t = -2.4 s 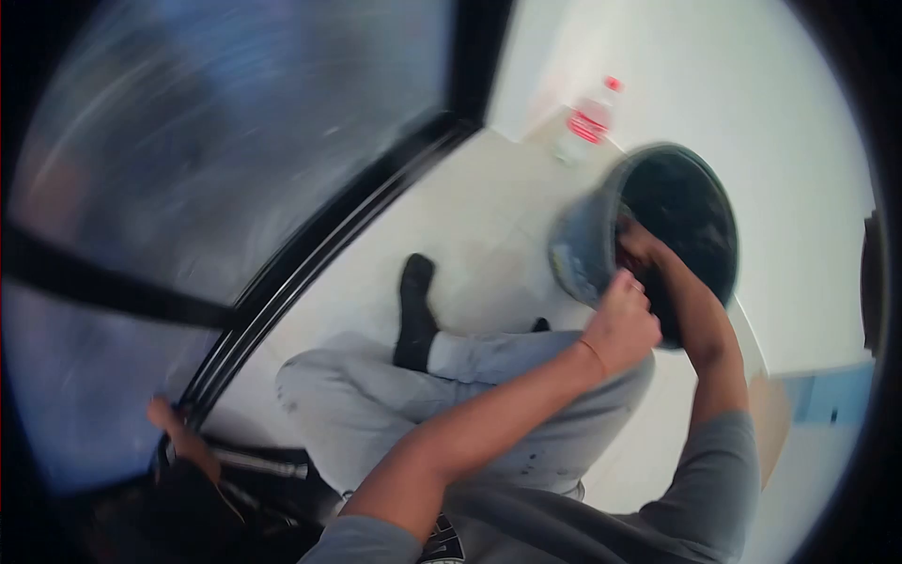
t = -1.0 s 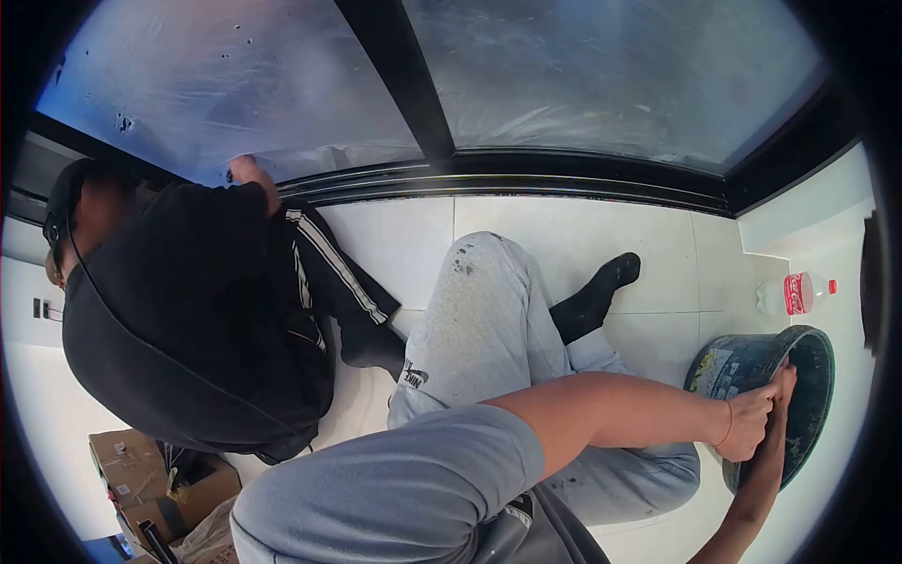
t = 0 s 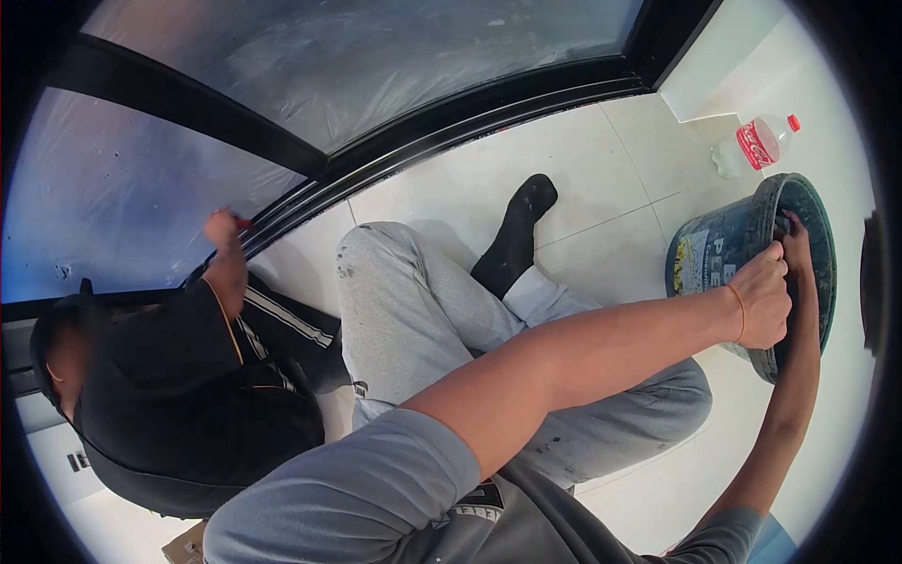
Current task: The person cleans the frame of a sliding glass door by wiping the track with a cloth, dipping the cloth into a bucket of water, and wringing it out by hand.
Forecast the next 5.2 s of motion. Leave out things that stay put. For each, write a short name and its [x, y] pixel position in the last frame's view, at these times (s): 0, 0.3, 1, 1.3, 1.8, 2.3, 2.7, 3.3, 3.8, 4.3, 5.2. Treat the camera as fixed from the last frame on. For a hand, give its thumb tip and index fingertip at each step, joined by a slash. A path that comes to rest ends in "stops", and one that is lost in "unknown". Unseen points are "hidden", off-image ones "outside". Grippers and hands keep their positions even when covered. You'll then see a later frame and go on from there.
navy, maroon and grey cloth: [782, 227] [782, 223] [799, 269] [864, 274] [483, 102] [508, 115] [586, 97] [637, 86] [592, 86] [481, 105] [549, 87]
left hand: [775, 319]/[756, 313] [776, 319]/[758, 313] [577, 199]/[577, 199] [554, 126]/[584, 169] [457, 71]/[505, 86] [488, 90]/[504, 94] [512, 100]/[520, 106] [545, 136]/[546, 137] [550, 127]/[550, 126] [497, 87]/[498, 96] [541, 109]/[532, 116]
right hand: [778, 220]/[779, 211] [784, 217]/[789, 224] [799, 252]/[800, 253] unknown

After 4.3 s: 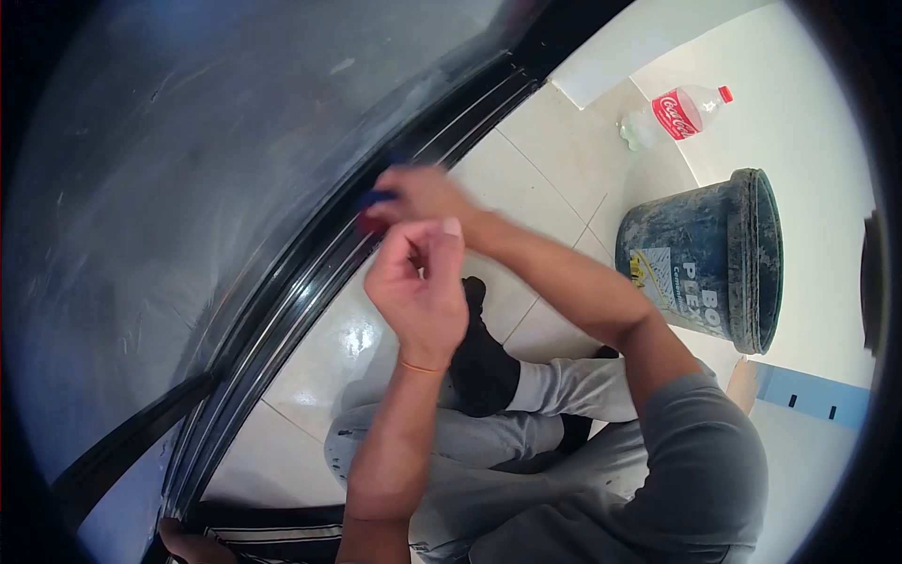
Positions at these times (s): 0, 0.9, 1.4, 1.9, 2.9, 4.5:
navy, maroon and grey cloth: [376, 206] [444, 132] [401, 192] [513, 79] [509, 77] [503, 76]
left hand: [446, 224]/[449, 237] [520, 236]/[508, 252] [467, 225]/[460, 250] [501, 228]/[491, 245] [516, 229]/[505, 246] [505, 226]/[492, 247]
right hand: [375, 214]/[383, 195] [440, 137]/[445, 125] [403, 177]/[411, 180] [520, 59]/[519, 62] [505, 71]/[511, 70] [493, 82]/[496, 73]

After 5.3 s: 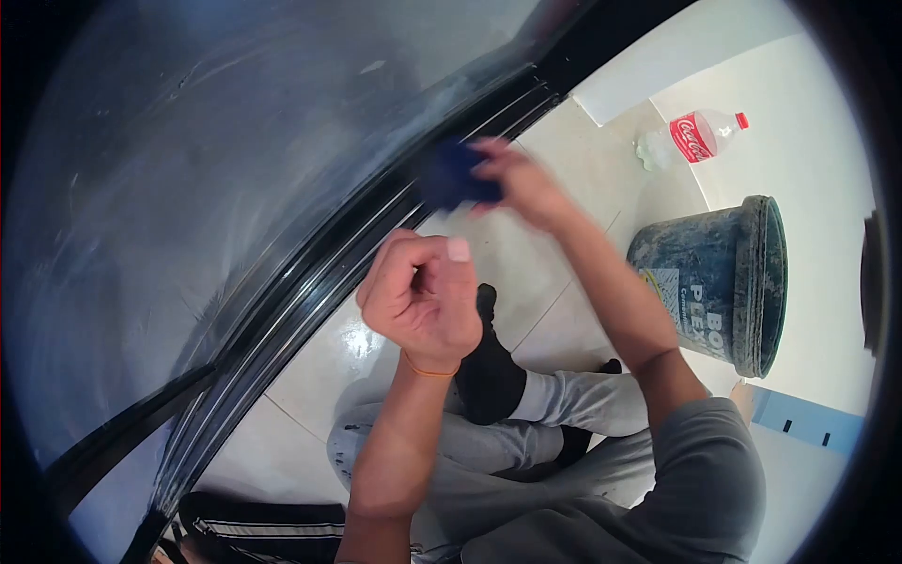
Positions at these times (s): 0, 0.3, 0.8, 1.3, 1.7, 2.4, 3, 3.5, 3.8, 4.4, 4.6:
navy, maroon and grey cloth: [455, 175] [549, 90] [402, 193] [529, 116] [538, 91] [496, 148] [300, 322] [477, 154] [450, 147] [292, 325] [483, 152]
left hand: [456, 241]/[454, 256] [490, 229]/[476, 253] [504, 237]/[491, 258] [465, 227]/[466, 247] [490, 227]/[476, 250] [514, 248]/[500, 265] [513, 256]/[497, 273] [557, 294]/[531, 303] [551, 288]/[526, 296] [581, 325]/[558, 321] [583, 327]/[553, 330]
right hand: [481, 174]/[470, 151] [555, 88]/[552, 79] [416, 184]/[419, 169] [543, 115]/[542, 104] [526, 101]/[524, 105] [511, 148]/[502, 138] [304, 308]/[304, 294] [484, 150]/[476, 147] [438, 149]/[446, 142] [301, 318]/[299, 290] [487, 153]/[488, 138]

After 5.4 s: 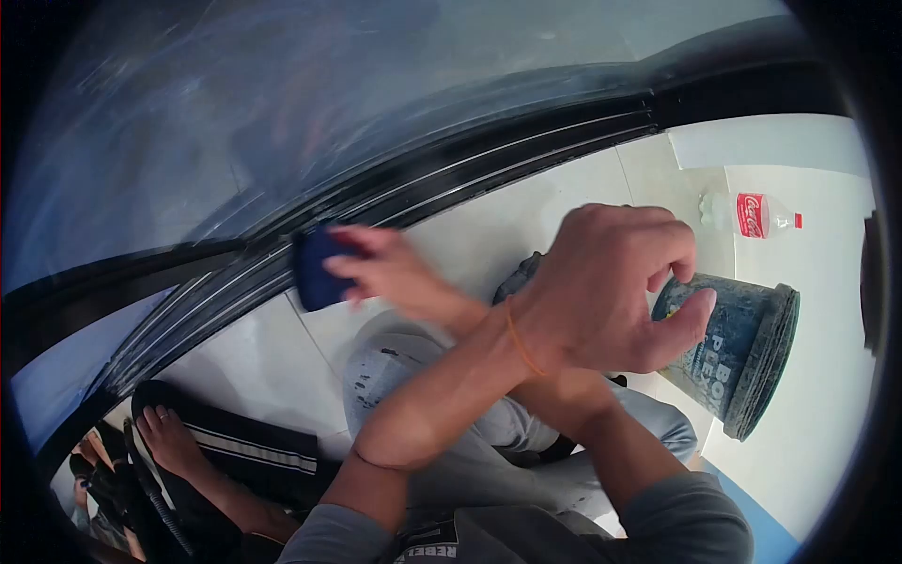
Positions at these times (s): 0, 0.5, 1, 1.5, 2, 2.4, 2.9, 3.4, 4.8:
navy, maroon and grey cloth: [321, 266] [422, 181] [579, 142] [292, 265] [489, 163] [390, 213] [469, 172] [535, 168] [313, 234]
left hand: [689, 307]/[670, 287] [688, 304]/[668, 287] [692, 310]/[672, 295] [683, 299]/[666, 285] [700, 326]/[684, 312] [689, 307]/[679, 294] [685, 304]/[671, 292] [683, 306]/[665, 291] [668, 272]/[644, 259]
right hand: [335, 260]/[335, 237] [423, 185]/[429, 170] [582, 141]/[579, 138] [330, 248]/[333, 227] [477, 175]/[475, 175] [420, 213]/[418, 192] [465, 184]/[466, 184] [531, 159]/[531, 162] [301, 262]/[301, 249]

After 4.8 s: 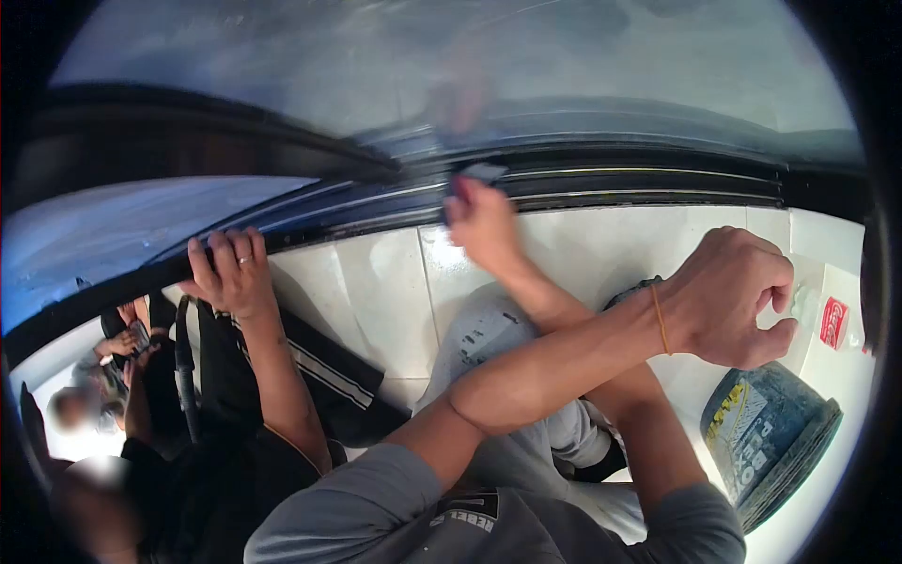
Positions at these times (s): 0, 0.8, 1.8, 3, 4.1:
navy, maroon and grey cloth: [469, 183] [456, 187] [592, 250] hidden [699, 427]
light grey cloth with red and blue layers: hidden hidden hidden [397, 263] [724, 380]
left hand: [777, 326]/[763, 308] [782, 327]/[768, 303] [587, 283]/[603, 244] [369, 213]/[367, 210] [733, 488]/[748, 456]
right hand: [450, 205]/[451, 193] [451, 183]/[463, 178] [618, 249]/[597, 237] [668, 417]/[656, 402] [762, 455]/[760, 430]

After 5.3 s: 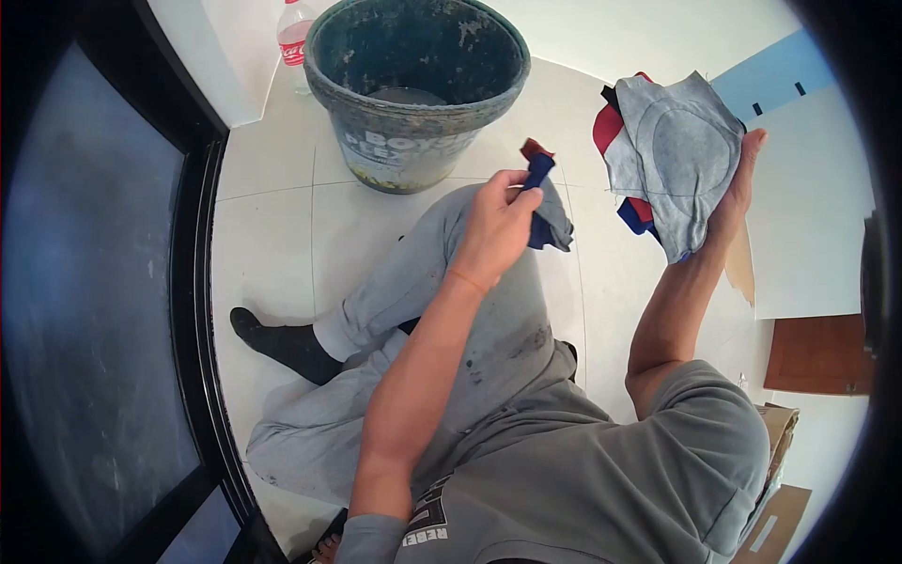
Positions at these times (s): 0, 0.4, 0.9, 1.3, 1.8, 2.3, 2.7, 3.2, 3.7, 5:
navy, maroon and grey cloth: [544, 200] [519, 83] [527, 84] [536, 92] [512, 97] [490, 102] stops
light grey cloth with red and blue layers: [669, 162] [665, 168] [650, 164] [649, 166] [545, 144] [252, 282] [241, 189] [207, 164] [207, 161] [205, 279]
left hand: [535, 192]/[536, 184] [503, 69]/[491, 68] [516, 101]/[501, 88] [536, 106]/[525, 91] [418, 127]/[388, 88] [187, 294]/[214, 289] [173, 294]/[183, 297] [215, 290]/[211, 291] [215, 297]/[209, 295] [161, 311]/[159, 306]
right hand: [764, 137]/[708, 107] [751, 141]/[704, 113] [739, 132]/[689, 111] [738, 134]/[687, 112] [626, 144]/[579, 99] [228, 321]/[212, 287] [210, 184]/[222, 165] [191, 168]/[202, 149] [202, 173]/[208, 159] [189, 273]/[173, 237]

